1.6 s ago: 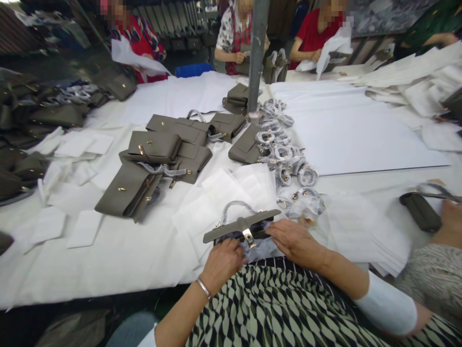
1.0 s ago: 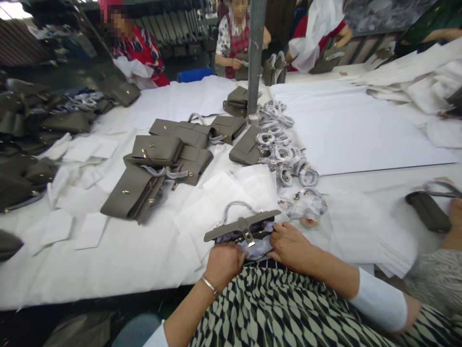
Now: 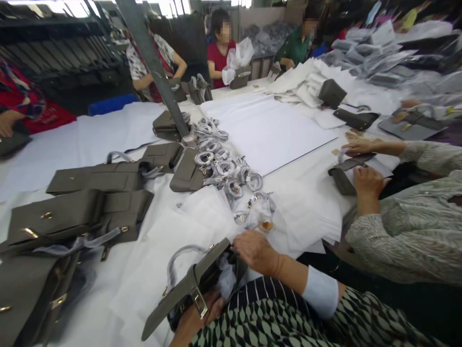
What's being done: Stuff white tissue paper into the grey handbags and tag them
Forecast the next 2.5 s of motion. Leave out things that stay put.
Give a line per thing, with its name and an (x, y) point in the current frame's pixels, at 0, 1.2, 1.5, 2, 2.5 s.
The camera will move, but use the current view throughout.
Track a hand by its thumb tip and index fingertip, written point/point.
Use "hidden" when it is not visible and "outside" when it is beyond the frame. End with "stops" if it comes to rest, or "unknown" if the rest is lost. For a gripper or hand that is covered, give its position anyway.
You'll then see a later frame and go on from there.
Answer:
grey handbag with gold clasp: (196, 292) (201, 283) (198, 286) (201, 290) (194, 291)
crumpled white tissue stuffing: (225, 278) (218, 286) (214, 297) (219, 291) (216, 290)
left hand: (213, 303)/(220, 291) (204, 308)/(207, 313) (202, 313)/(202, 324) (210, 315)/(214, 306) (211, 309)/(204, 317)
right hand: (237, 249)/(233, 248) (243, 243)/(238, 242) (228, 304)/(234, 289) stops

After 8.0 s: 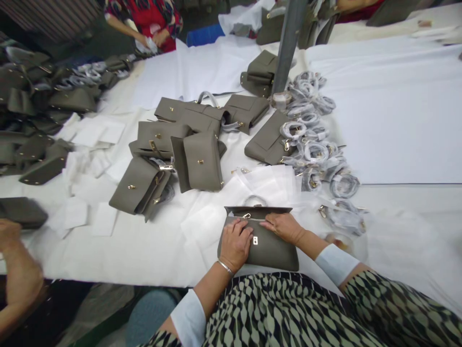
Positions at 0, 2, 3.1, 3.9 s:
left hand: (250, 235)/(252, 229) (256, 246)/(252, 227) (259, 249)/(261, 231) (184, 244)/(183, 246)
right hand: (261, 224)/(268, 224) (254, 213)/(254, 207) (268, 195)/(264, 189) (262, 196)/(261, 194)

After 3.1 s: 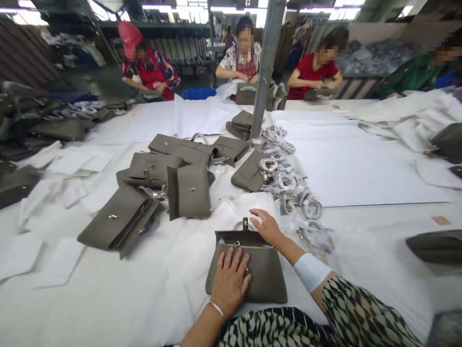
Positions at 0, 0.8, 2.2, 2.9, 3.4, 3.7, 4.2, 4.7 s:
grey handbag with gold clasp: (247, 270) (247, 265) (244, 272) (243, 256) stops
white protective sheet: hidden (182, 285) (140, 293) (231, 257) (256, 281) (253, 294) (252, 302) (254, 275)
left hand: (249, 274)/(250, 254) (167, 281)/(166, 285) (98, 324)/(97, 321) (182, 291)/(192, 284) (213, 266)/(219, 262) (221, 290)/(229, 278) (234, 316)/(245, 305) (229, 261)/(222, 264)
right hand: (253, 218)/(250, 213) (248, 220)/(248, 219) (247, 236)/(243, 225) (257, 250)/(249, 250) (283, 294)/(275, 292) (279, 310)/(269, 302) (272, 308)/(265, 308) (275, 280)/(272, 275)

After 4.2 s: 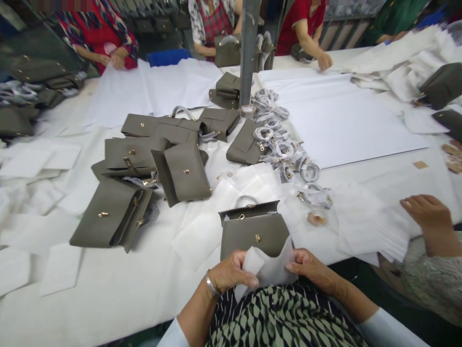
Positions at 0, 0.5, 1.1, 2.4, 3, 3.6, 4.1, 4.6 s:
white protective sheet: (269, 265) (265, 241) (261, 240) (254, 241) stops
left hand: (257, 281)/(263, 269) (238, 234)/(231, 237) (234, 234)/(228, 242) (257, 257)/(260, 237) (258, 260)/(261, 240) (258, 259)/(262, 239) (260, 264)/(259, 240) (257, 261)/(258, 240)
right hand: (289, 266)/(281, 267) (286, 241)/(281, 237) (282, 238)/(270, 226) (282, 246)/(261, 246) (270, 240)/(256, 233) (270, 245)/(257, 236) (270, 246)/(259, 237) (268, 243)/(259, 235)

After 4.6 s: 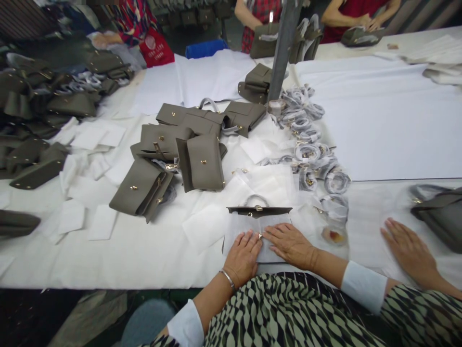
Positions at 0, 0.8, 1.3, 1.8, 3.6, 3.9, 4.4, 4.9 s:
grey handbag with gold clasp: (260, 227) (260, 235) (261, 235) (261, 234) (273, 230) (266, 233) (258, 232) (259, 234)
white protective sheet: (260, 239) (265, 256) (266, 256) (266, 256) (263, 250) (271, 258) (264, 249) (264, 251)
left hand: (258, 262)/(263, 243) (257, 259)/(265, 243) (257, 259)/(264, 243) (257, 263)/(267, 247) (262, 233)/(265, 234) (263, 238)/(260, 233) (233, 227)/(222, 220) (235, 218)/(233, 224)
right hand: (272, 247)/(264, 237) (263, 233)/(260, 231) (259, 240)/(260, 232) (263, 243)/(256, 230) (266, 243)/(263, 230) (269, 242)/(268, 233) (266, 217)/(267, 204) (260, 210)/(264, 207)

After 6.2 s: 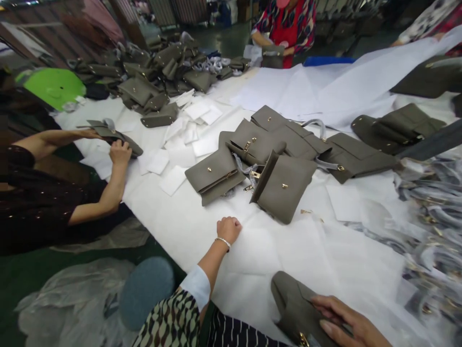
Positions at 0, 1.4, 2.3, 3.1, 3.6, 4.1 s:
grey handbag with gold clasp: (307, 313) (310, 331) stops
small brown tag: hidden hidden hidden hidden (322, 199) (358, 262)
left hand: (240, 226)/(240, 228) (225, 236)/(221, 238) (263, 242)/(258, 246) (354, 174)/(361, 164) (293, 246)/(290, 247) (330, 269)/(328, 255)
right hand: (321, 319)/(306, 302) (308, 304)/(297, 304) (259, 272)/(251, 262) (311, 210)/(313, 205) (328, 200)/(325, 201) (390, 251)/(382, 250)

